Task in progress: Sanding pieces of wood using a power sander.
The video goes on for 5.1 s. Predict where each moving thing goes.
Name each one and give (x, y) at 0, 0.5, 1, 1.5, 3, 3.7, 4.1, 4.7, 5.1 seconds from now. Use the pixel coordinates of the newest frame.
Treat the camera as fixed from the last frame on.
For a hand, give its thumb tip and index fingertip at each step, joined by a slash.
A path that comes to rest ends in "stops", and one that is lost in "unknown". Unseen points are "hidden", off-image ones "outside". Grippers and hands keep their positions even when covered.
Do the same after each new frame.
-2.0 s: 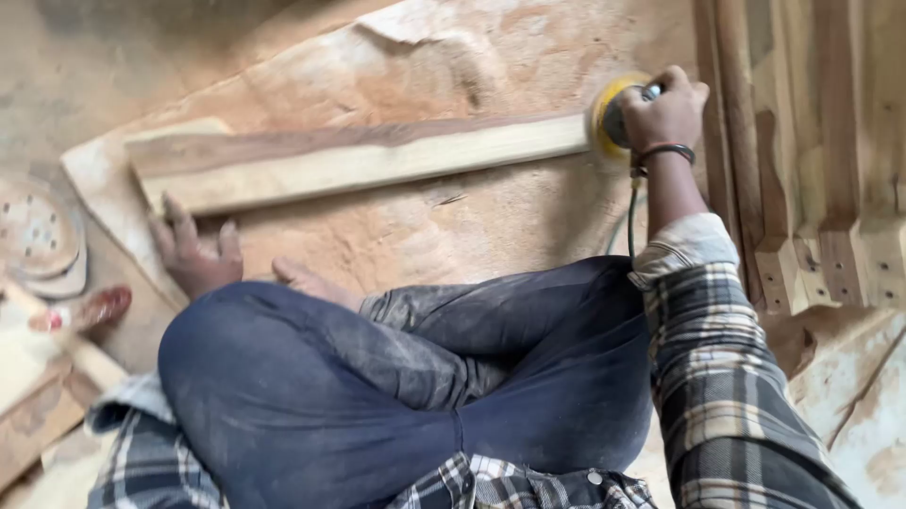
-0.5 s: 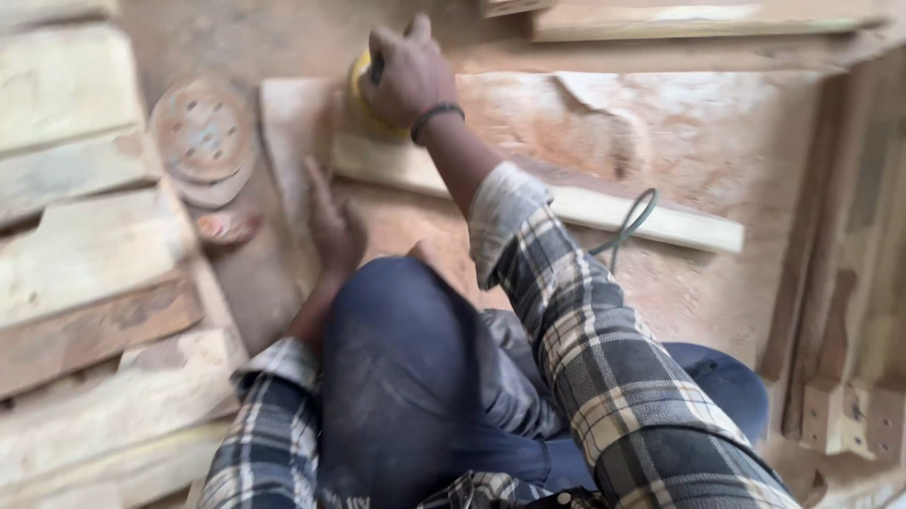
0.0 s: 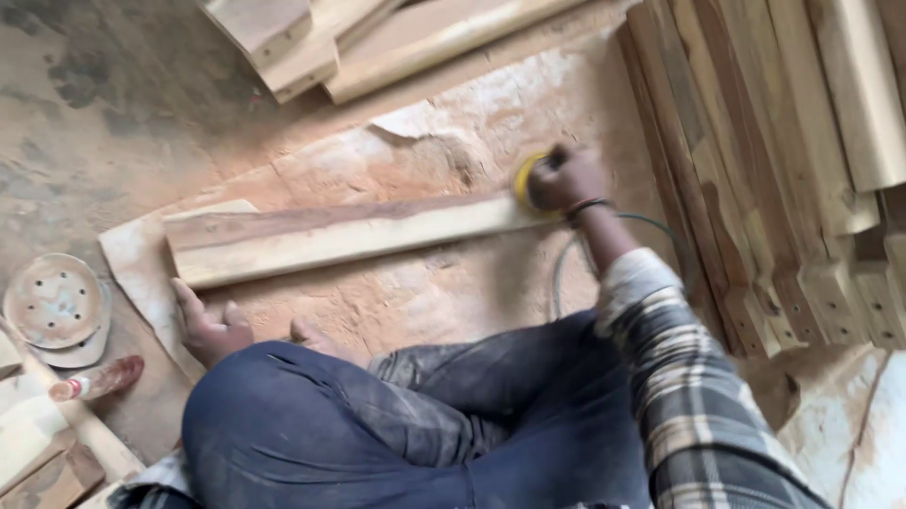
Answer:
long tapered wooden plank: (354, 236) (375, 227) (361, 235) (360, 237) (365, 223) (357, 212) (360, 224) (331, 219) (331, 244)
yellow and black power sander: (542, 182) (429, 173) (425, 182) (592, 168) (558, 188) (641, 200) (599, 224) (558, 217) (562, 211)
left hand: (233, 307)/(172, 280) (225, 313)/(159, 284) (226, 317)/(191, 265) (231, 318)/(194, 267) (278, 295)/(256, 221) (297, 246)/(301, 215) (436, 215)/(427, 217) (423, 263)/(410, 215) (408, 248)/(413, 239)
right hand: (539, 166)/(551, 158) (432, 159)/(430, 150) (421, 183)/(424, 157) (601, 152)/(616, 140) (561, 175)/(565, 163) (640, 208)/(660, 176) (594, 244)/(607, 210) (549, 231)/(562, 216) (549, 206)/(557, 189)

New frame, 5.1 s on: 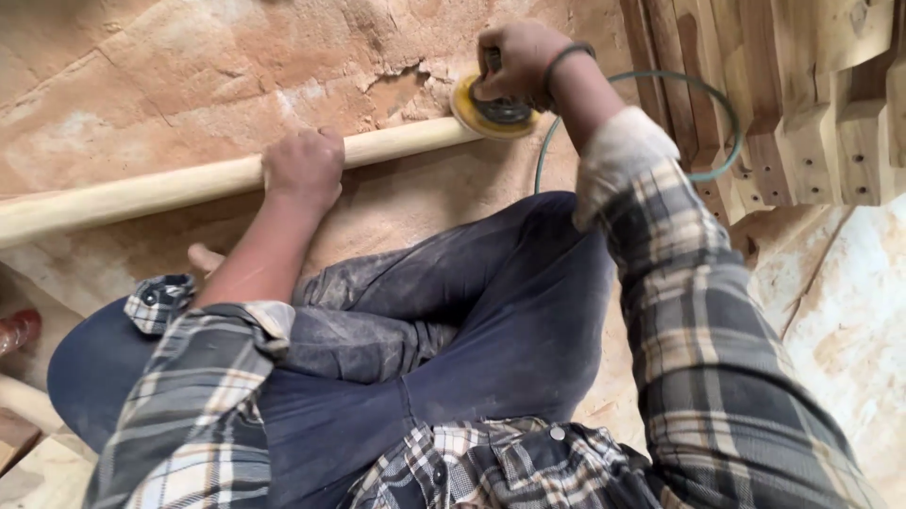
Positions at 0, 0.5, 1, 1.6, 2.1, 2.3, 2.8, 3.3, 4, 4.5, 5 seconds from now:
long tapered wooden plank: (219, 180) (208, 151) (190, 132) (227, 172) (237, 155) (229, 130) (222, 146) (227, 162) (225, 128) (227, 154) (218, 126)
yellow and black power sander: (497, 96) (471, 82) (493, 99) (470, 96) (483, 93) (448, 85) (443, 94) (419, 90) (425, 81) (410, 82) (394, 92)
left hand: (321, 168)/(325, 157) (324, 165)/(300, 139) (316, 160)/(294, 113) (315, 144)/(313, 134) (325, 156)/(311, 133) (326, 143)/(308, 113) (328, 159)/(307, 128) (323, 123)/(319, 128) (336, 158)/(306, 110) (319, 115)/(321, 120) (336, 151)/(301, 116)
right hand: (479, 92)/(489, 66) (476, 110)/(468, 57) (491, 126)/(492, 95) (457, 88)/(452, 61) (477, 88)/(483, 67) (449, 90)/(451, 65) (444, 87)/(446, 68) (406, 91)/(401, 72) (428, 92)/(429, 76) (383, 81)/(387, 58) (381, 127)/(389, 107)

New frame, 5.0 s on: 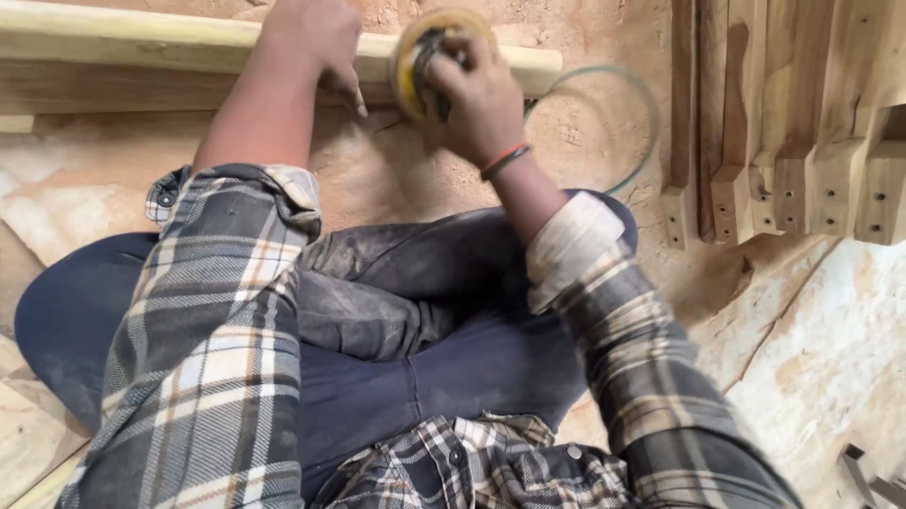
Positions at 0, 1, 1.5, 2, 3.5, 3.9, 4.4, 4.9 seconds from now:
long tapered wooden plank: (231, 62) (207, 74) (197, 65) (206, 68) (176, 85) (160, 76) stops
yellow and black power sander: (439, 66) (410, 42) (416, 72) (408, 38) (422, 63) (377, 58) (377, 82) (362, 22)
left hand: (356, 116)/(324, 70) (292, 66)/(292, 66) (314, 120)/(286, 65) (300, 78)/(302, 69) (252, 98)/(246, 80) (244, 92)/(236, 70) (244, 104)/(233, 72) (243, 87)/(246, 66)
right hand: (416, 101)/(431, 81) (388, 32)/(399, 15) (400, 107)/(403, 97) (378, 19)/outside (394, 39)/(402, 10) (356, 62)/(365, 32) (367, 114)/(370, 108) (329, 0)/outside

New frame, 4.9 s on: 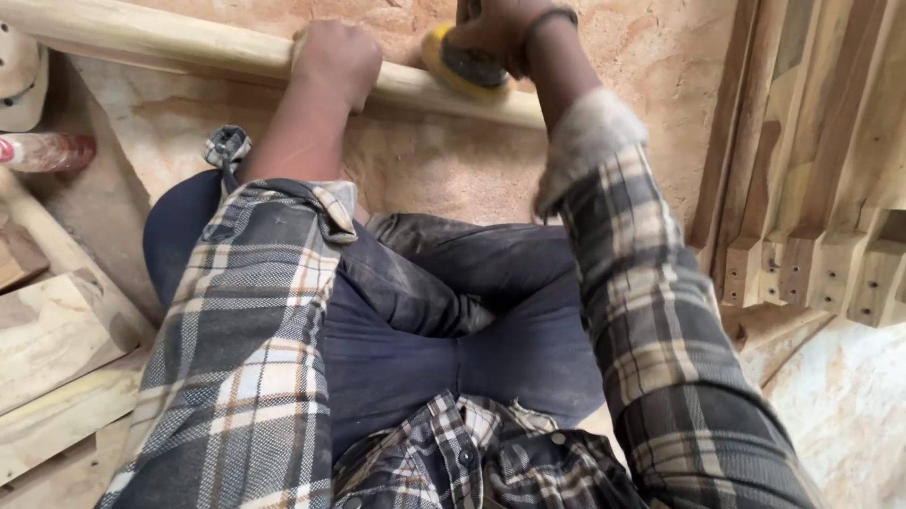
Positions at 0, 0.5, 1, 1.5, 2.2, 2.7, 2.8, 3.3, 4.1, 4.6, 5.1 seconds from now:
long tapered wooden plank: (276, 59) (270, 62) (272, 65) (327, 86) (317, 67) (328, 78) (326, 83) (327, 68) (332, 80) (338, 71) (349, 80)
yellow and black power sander: (470, 59) (441, 82) (462, 91) (452, 68) (414, 65) (447, 50) (428, 50) (419, 85) (398, 48) (401, 86) (407, 66)
left hand: (344, 89)/(350, 72) (348, 99)/(349, 68) (348, 105)/(350, 75) (271, 70)/(265, 72) (289, 96)/(273, 37) (283, 76)/(282, 57) (284, 81)/(285, 60) (295, 100)/(282, 40) (289, 62)/(288, 60) (307, 93)/(293, 50) (249, 83)/(248, 59)
right hand: (449, 35)/(463, 20) (433, 106)/(439, 90) (456, 114)/(460, 99) (430, 61)/(445, 28) (395, 98)/(397, 91) (419, 24)/(435, 9) (412, 30)/(431, 11) (401, 122)/(404, 111) (376, 36)/(389, 15) (385, 124)/(386, 118) (391, 33)/(403, 8)

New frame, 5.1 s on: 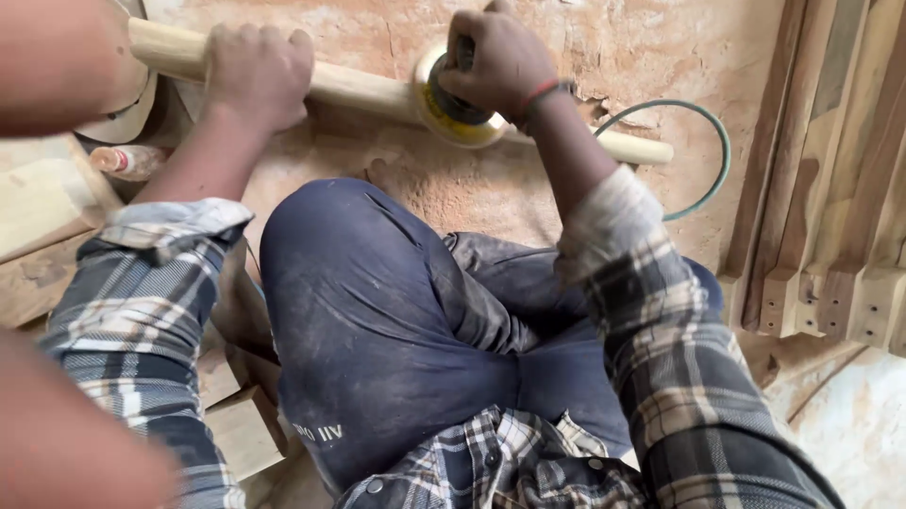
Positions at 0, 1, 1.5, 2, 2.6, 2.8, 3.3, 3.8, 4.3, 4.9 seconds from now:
long tapered wooden plank: (394, 99) (402, 106) (425, 107) (409, 103) (436, 107) (440, 105) (446, 101) (442, 95) (440, 88) (442, 102)
yellow and black power sander: (459, 92) (447, 109) (430, 74) (459, 126) (432, 56) (424, 73) (424, 73) (411, 55) (422, 68) (420, 46)
left hand: (300, 93)/(303, 71) (299, 97)/(297, 77) (299, 87)/(295, 69) (299, 85)/(296, 69) (300, 76)/(302, 60) (299, 76)/(301, 58) (291, 58)/(299, 52) stops
right hand: (448, 61)/(462, 40) (436, 133)/(442, 117) (411, 59)/(422, 33) (439, 163)/(435, 158) (407, 42)/(412, 28) (407, 63)/(419, 40) (415, 62)/(421, 33) (394, 41)/(402, 17) (402, 120)/(399, 96) (395, 31)/(404, 11)

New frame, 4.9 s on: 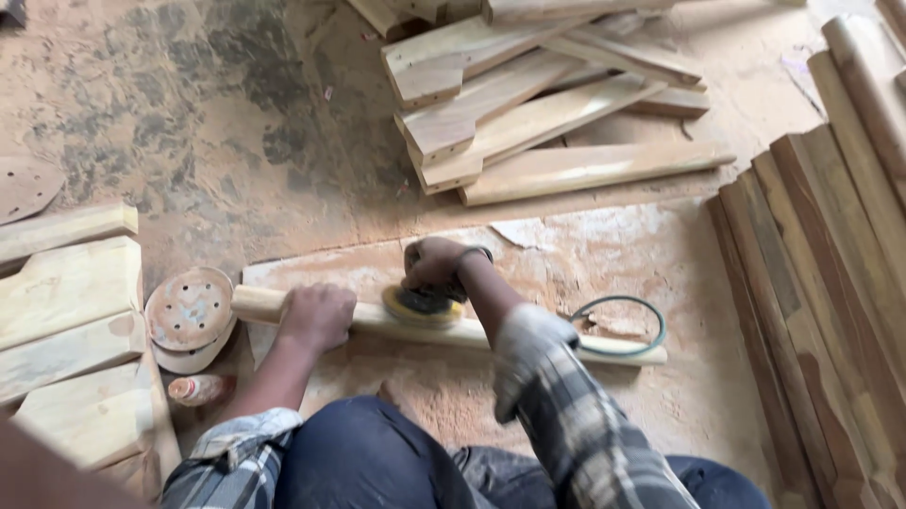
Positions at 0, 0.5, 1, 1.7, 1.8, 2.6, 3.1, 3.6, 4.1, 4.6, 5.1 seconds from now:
long tapered wooden plank: (446, 332) (444, 312) (441, 320) (437, 318) (438, 316) (420, 310) (433, 328) (527, 321) (519, 322) (533, 305) (521, 321)
yellow and black power sander: (425, 297) (426, 307) (414, 285) (512, 322) (528, 323) (496, 317) (584, 347) (476, 309) (472, 290) (467, 302) (463, 283)
left hand: (337, 316)/(343, 312) (341, 304)/(344, 297) (342, 305)/(344, 300) (341, 308)/(343, 308) (342, 308)/(345, 308) (303, 312)/(285, 278) (262, 268)/(273, 281) (340, 264)/(338, 286) (367, 305)/(372, 294) (370, 268)/(377, 280) (342, 291)/(365, 289)
right hand: (405, 291)/(412, 277) (404, 343)/(404, 327) (395, 278)/(402, 263) (504, 328)/(512, 316) (518, 323)/(530, 311) (489, 307)/(504, 299) (579, 341)/(598, 317) (466, 336)/(457, 315) (457, 288)/(464, 263) (462, 326)/(455, 307) (443, 280)/(452, 266)

